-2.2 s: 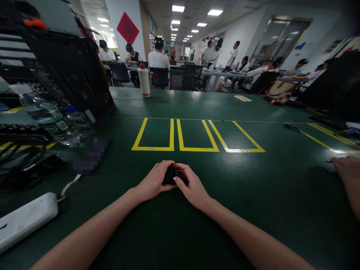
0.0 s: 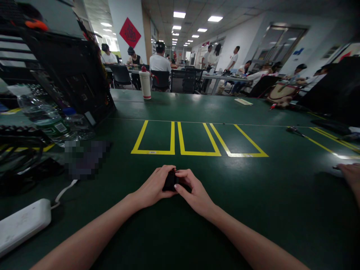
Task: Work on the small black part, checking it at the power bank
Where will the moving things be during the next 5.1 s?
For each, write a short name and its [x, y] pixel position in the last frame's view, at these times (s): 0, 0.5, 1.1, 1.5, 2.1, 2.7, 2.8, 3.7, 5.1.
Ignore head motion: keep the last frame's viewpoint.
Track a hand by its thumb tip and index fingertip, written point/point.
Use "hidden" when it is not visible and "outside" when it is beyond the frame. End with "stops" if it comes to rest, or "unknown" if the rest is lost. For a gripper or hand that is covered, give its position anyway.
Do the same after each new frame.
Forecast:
small black mouse-like part: [171, 181] [171, 181] [171, 180] [171, 180] [171, 180] [172, 180] [173, 180] [177, 181] outside
right hand: [177, 187]/[175, 177] [177, 186]/[175, 176] [178, 186]/[175, 177] [178, 185]/[174, 173] [179, 187]/[174, 177] [180, 185]/[176, 173] [180, 186]/[175, 170] [183, 190]/[184, 172] outside

